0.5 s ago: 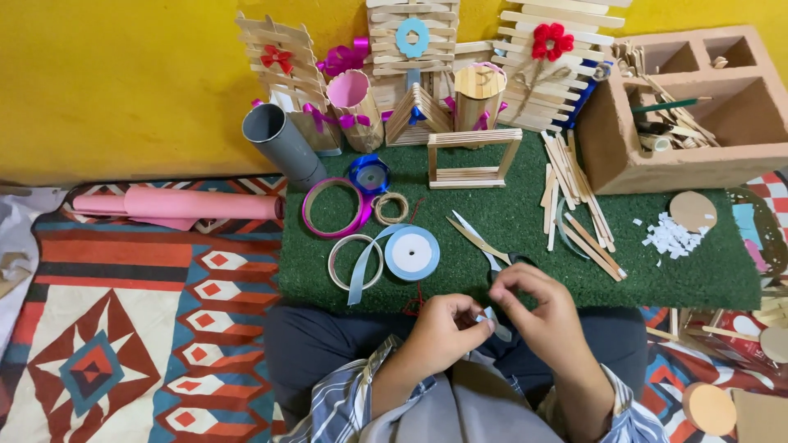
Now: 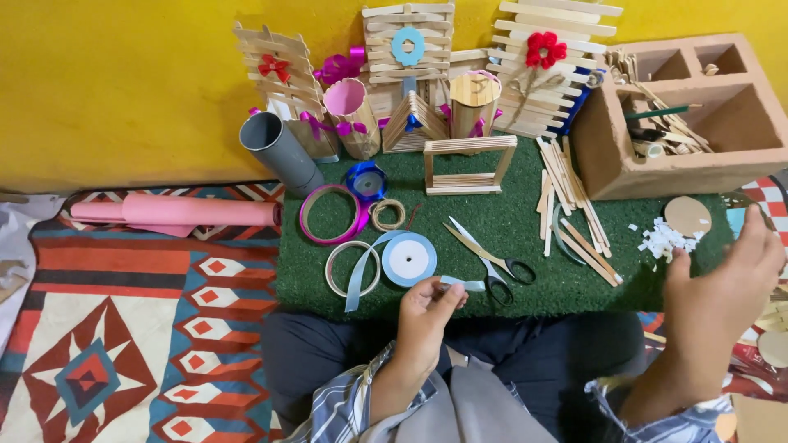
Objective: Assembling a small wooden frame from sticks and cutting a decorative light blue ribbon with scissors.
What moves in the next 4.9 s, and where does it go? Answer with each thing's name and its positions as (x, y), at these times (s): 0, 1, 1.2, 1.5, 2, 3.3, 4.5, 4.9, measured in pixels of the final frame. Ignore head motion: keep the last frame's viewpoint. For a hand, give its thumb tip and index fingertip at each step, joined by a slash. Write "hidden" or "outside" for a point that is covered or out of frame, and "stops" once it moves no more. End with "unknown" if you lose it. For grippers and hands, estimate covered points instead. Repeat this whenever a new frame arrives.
short light blue ribbon piece: (462, 284) (480, 305) (478, 302) (480, 305) (499, 320) (483, 308) (485, 305) (491, 303)
left hand: (458, 291)/(458, 287) (475, 310)/(478, 307) (472, 307)/(475, 306) (474, 310)/(476, 307) (487, 323)/(485, 319) (477, 314)/(478, 309) (481, 313)/(479, 312) (467, 314)/(470, 311)
right hand: (681, 252)/(737, 212) (502, 303)/(500, 306) (538, 279)/(531, 282) (659, 249)/(648, 261) (528, 320)/(521, 316) (522, 306)/(519, 304) (488, 315)/(486, 307) (499, 309)/(497, 302)

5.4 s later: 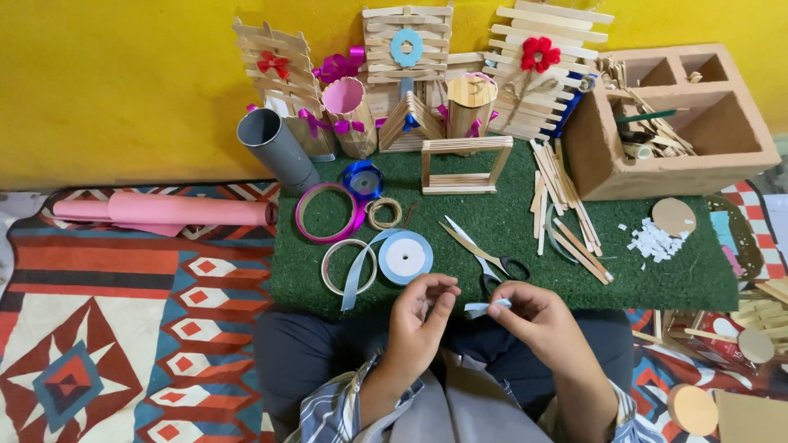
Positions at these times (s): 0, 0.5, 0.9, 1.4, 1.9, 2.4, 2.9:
short light blue ribbon piece: (486, 306) (470, 302) (441, 272) (432, 271) (441, 272) (450, 271) (455, 273)
black-handled scissors: (479, 253) (479, 253) (479, 251) (499, 253) (500, 270) (516, 258) (471, 299)
left hand: (457, 299)/(457, 284) (466, 313)/(465, 307) (441, 283)/(439, 278) (430, 279)/(430, 275) (442, 284)/(441, 279) (461, 289)/(456, 281) (458, 281)/(455, 290)
right hand: (494, 312)/(493, 310) (489, 300)/(491, 282) (510, 281)/(513, 261) (517, 298)/(510, 265) (457, 299)/(471, 273) (473, 299)/(484, 275) (454, 357)/(452, 301)

